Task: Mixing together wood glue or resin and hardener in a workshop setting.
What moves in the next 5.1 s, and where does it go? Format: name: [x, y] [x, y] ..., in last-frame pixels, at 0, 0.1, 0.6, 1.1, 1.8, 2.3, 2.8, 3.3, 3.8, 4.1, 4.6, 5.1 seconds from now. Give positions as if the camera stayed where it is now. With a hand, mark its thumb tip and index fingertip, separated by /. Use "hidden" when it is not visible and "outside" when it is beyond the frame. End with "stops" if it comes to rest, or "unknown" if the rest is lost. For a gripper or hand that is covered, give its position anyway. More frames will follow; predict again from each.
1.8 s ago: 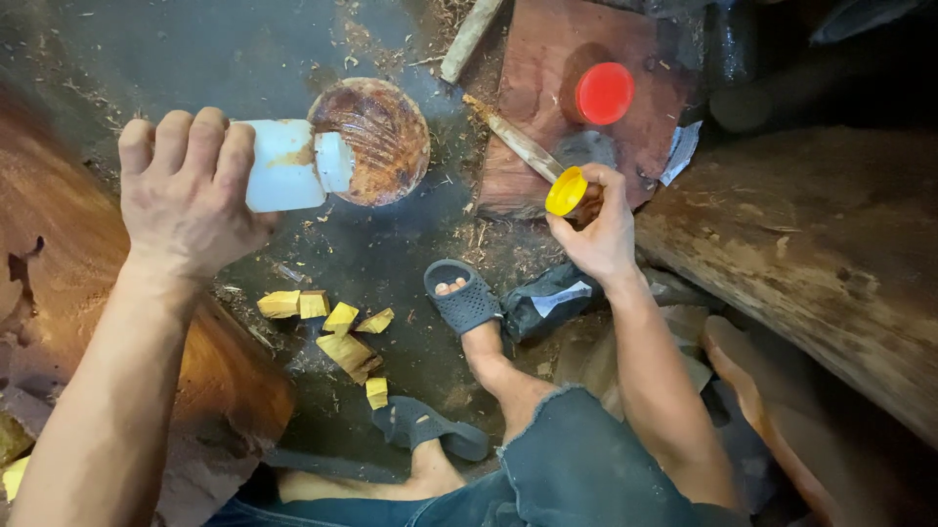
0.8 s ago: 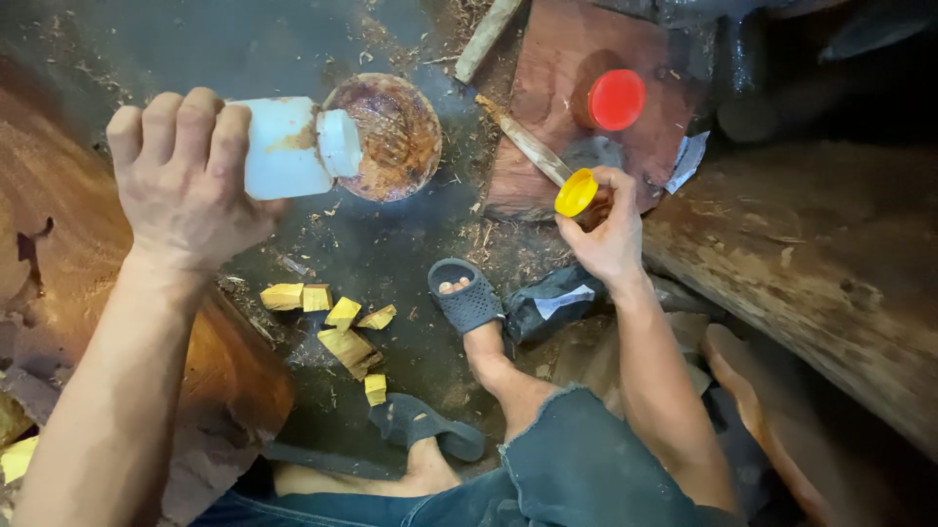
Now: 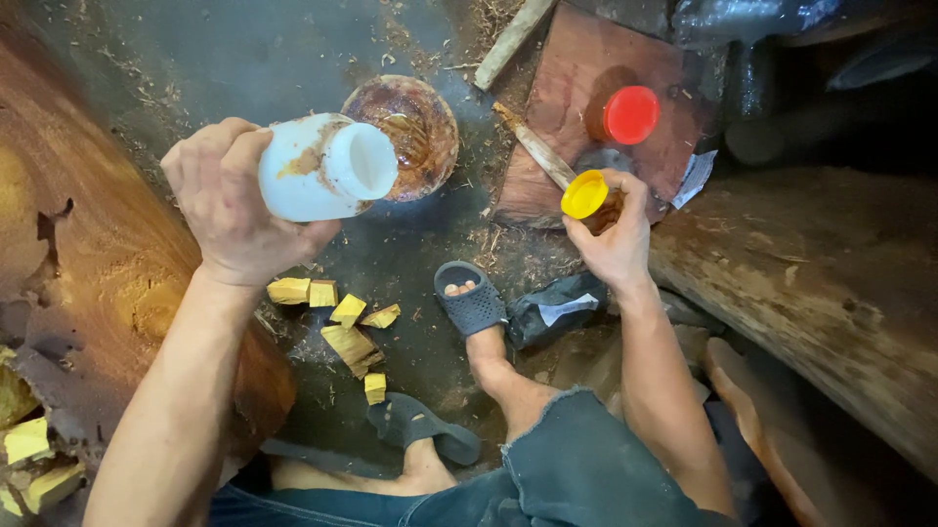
white plastic bottle: [319, 168] [322, 168] [323, 168] [320, 167] [319, 157] [317, 154] [316, 156] [315, 157] [308, 161] [310, 163] [318, 156] [340, 159]
left hand: [335, 197]/[265, 134] [333, 198]/[265, 136] [336, 199]/[267, 135] [313, 183]/[278, 130] [308, 170]/[279, 122] [299, 166]/[274, 118] [297, 170]/[270, 124] [311, 176]/[269, 121] [333, 188]/[249, 128] [344, 198]/[250, 132] [323, 183]/[263, 133] [340, 181]/[298, 137]

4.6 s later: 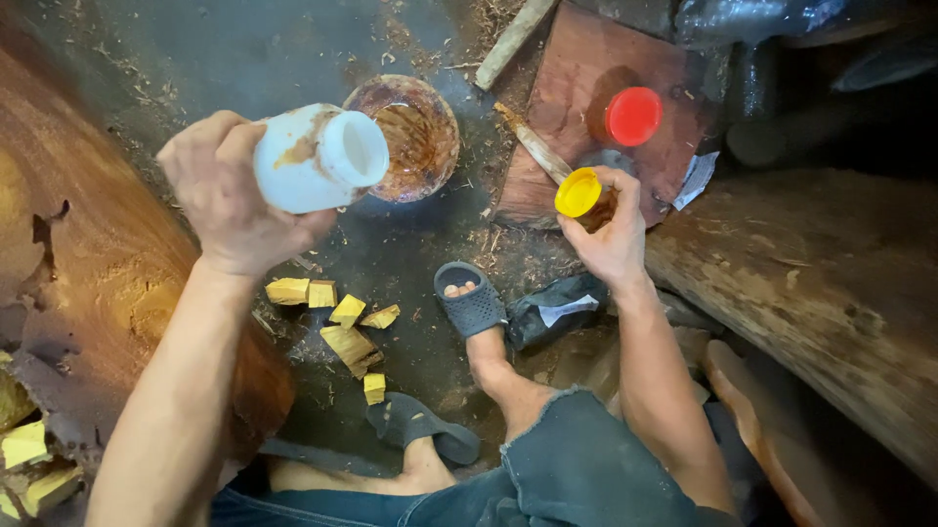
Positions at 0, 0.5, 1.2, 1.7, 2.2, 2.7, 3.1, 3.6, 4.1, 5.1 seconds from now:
white plastic bottle: [315, 157] [338, 158] [329, 162] [335, 168] [339, 180] [340, 193] [331, 192] [324, 187] [300, 180] [309, 168]
yellow bottle cap: [577, 193] [572, 193] [539, 161] [528, 161] [499, 158] [401, 157] [546, 186] [597, 204] stops
wooden stirring stick: [533, 145] [533, 145] [533, 145] [533, 145] [533, 145] [533, 145] [533, 145] [524, 153] [479, 122] [415, 131]
left hand: [321, 183]/[259, 133] [338, 180]/[295, 136] [337, 190]/[294, 143] [342, 201]/[302, 153] [356, 222]/[314, 160] [348, 240]/[324, 182] [342, 239]/[309, 176] [336, 234]/[303, 170] [302, 231]/[279, 155] [296, 214]/[286, 130]
right hand: [560, 214]/[599, 174] [556, 215]/[591, 176] [531, 194]/[565, 142] [522, 191]/[554, 143] [504, 193]/[526, 137] [451, 189]/[442, 125] [554, 216]/[582, 165] [553, 193]/[574, 157] [592, 133]/[566, 120] [487, 123]/[491, 97]

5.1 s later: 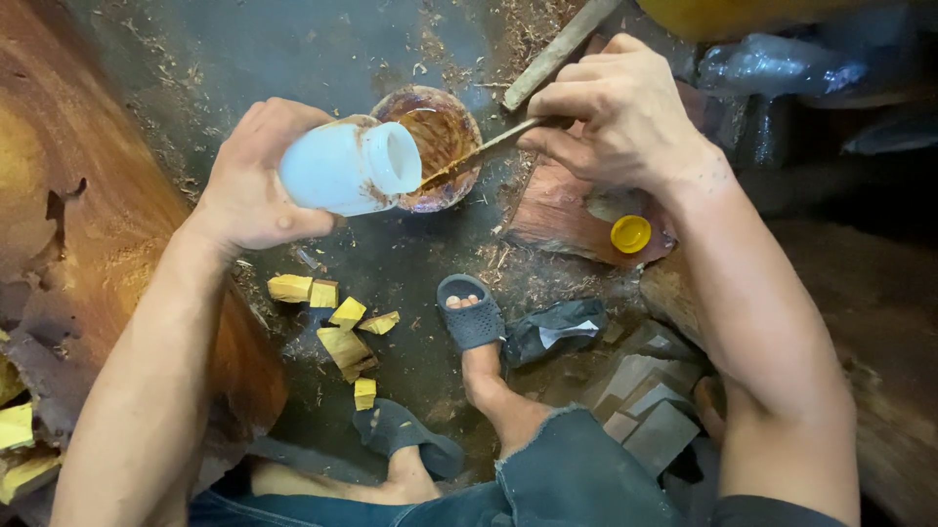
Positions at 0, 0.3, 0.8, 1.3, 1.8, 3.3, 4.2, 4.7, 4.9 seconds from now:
white plastic bottle: [346, 167] [358, 176] [303, 234] [326, 265] [397, 259] [469, 259] [533, 299] [578, 306] [610, 294]
yellow bottle cap: [630, 234] [630, 234] [630, 234] [630, 234] [637, 234] [512, 265] [572, 319] [632, 324] [643, 317]
wooden stirring stick: [484, 149] [474, 160] [491, 149] [497, 169] [503, 164] stops
left hand: [327, 211]/[329, 127] [338, 218]/[338, 137] [332, 281]/[294, 212] [353, 305]/[313, 248] [411, 298]/[376, 225] [461, 292]/[464, 230] [513, 314]/[530, 279] [552, 330]/[577, 279] [570, 323]/[591, 263]
right hand: [531, 144]/[539, 120] [529, 151]/[542, 123] [545, 165]/[536, 151] [530, 193]/[536, 158] [603, 244]/[671, 217] [524, 257]/[533, 237] [568, 304]/[559, 330] [594, 347]/[620, 316] [607, 322]/[646, 313]

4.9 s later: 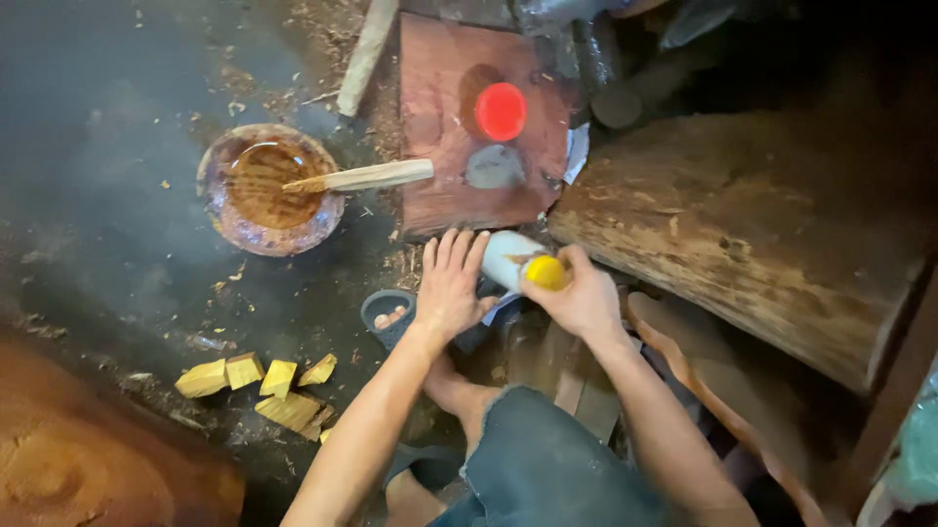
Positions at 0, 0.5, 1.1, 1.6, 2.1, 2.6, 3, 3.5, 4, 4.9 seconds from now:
clear jar of amber liquid: [488, 100] [488, 100] [482, 124] [354, 228] [333, 233] [324, 245] [287, 260] [207, 257] [181, 226] [195, 211]
red jar lid: [501, 111] [501, 111] [497, 121] [353, 235] [273, 276] [138, 358] [330, 197] [407, 177] [361, 198] [361, 198]
left hand: [492, 299]/[486, 236] [415, 336]/[384, 285] [405, 319]/[374, 280] [385, 262]/[313, 220] [366, 247]/[303, 210] [352, 247]/[293, 209] [304, 281]/[232, 235] [208, 269]/[136, 244] [193, 245]/[109, 215] [186, 235]/[121, 198]
right hand: [524, 284]/[556, 261] [537, 212]/[573, 181] [483, 139]/[530, 107] [384, 235]/[422, 177] [352, 261]/[384, 197] [370, 280]/[348, 207] [460, 190]/[469, 100] [447, 177]/[448, 102] [406, 186]/[378, 170] [401, 171]/[372, 154]

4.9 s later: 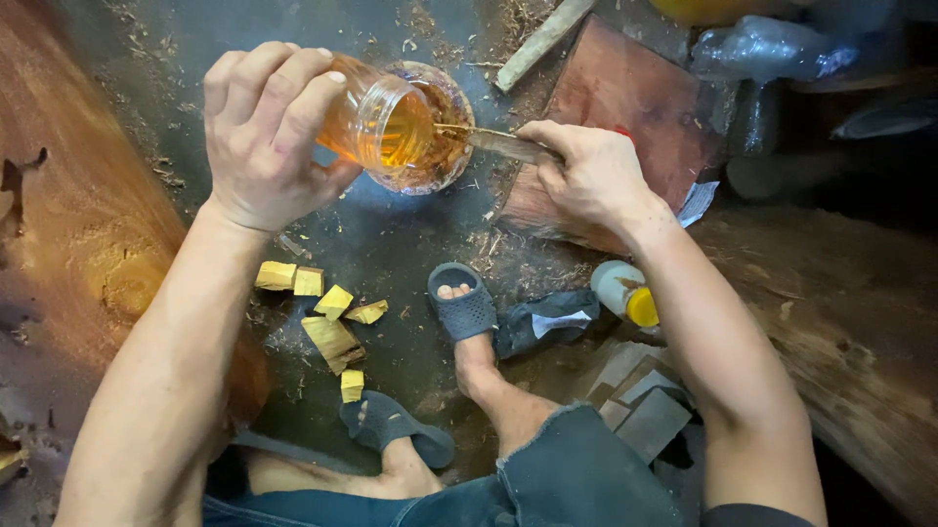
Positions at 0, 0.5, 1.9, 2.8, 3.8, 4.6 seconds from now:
wooden stirring stick: [495, 142] [502, 127] [489, 94] [411, 77] [445, 101] [469, 116]
clear jar of amber liquid: [372, 119] [369, 113] [373, 120] [371, 122] [380, 98] [358, 187]
left hand: [351, 137]/[332, 81] [347, 134]/[330, 76] [367, 137]/[331, 85] [369, 143]/[333, 81] [372, 120]/[341, 58] [347, 247]/[365, 146]
right hand: [542, 157]/[523, 132] [552, 146]/[534, 121] [621, 126]/[581, 98] [604, 128]/[554, 86] [591, 163]/[538, 118] [558, 152]/[535, 129]

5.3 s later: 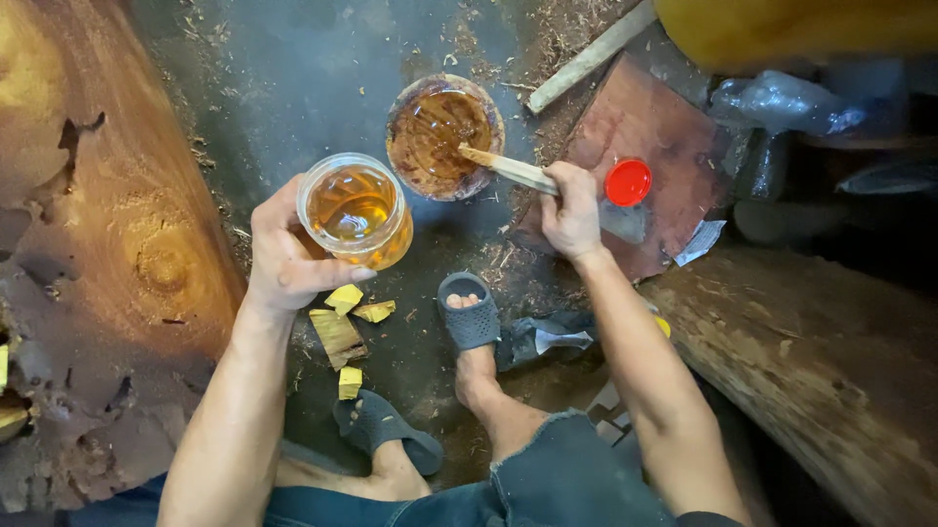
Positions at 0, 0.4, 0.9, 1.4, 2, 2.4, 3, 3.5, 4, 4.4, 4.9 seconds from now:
wooden stirring stick: [509, 168] [506, 169] [506, 169] [506, 169] [506, 169] [506, 169] [506, 169] [511, 147] hidden hidden hidden
clear jar of amber liquid: [355, 215] [368, 222] [383, 217] [436, 237] [452, 251] [529, 234] [683, 205] [674, 230] [674, 230] [674, 230] hidden
red jar lid: [627, 181] [626, 182] [623, 178] [485, 238] [475, 252] [567, 227] [694, 222] [707, 224] stops
stained round mixing bowl: [446, 138] [446, 138] [446, 138] [446, 138] [446, 138] [446, 138] [446, 138] [453, 142] [247, 35] hidden hidden
left hand: [367, 274]/[353, 179] [377, 280]/[366, 182] [389, 276]/[379, 182] [427, 279]/[432, 197] [448, 286]/[470, 206] [527, 271]/[539, 196] [360, 177]/[367, 171] [419, 193]/[431, 152] [282, 250]/[283, 146] unknown
right hand: [546, 193]/[546, 173] [594, 194]/[676, 146] [600, 195]/[682, 133] [525, 259]/[491, 185] [519, 291]/[489, 233] [570, 267]/[596, 189] [668, 234]/[741, 189] [561, 196]/[558, 176] outside unknown

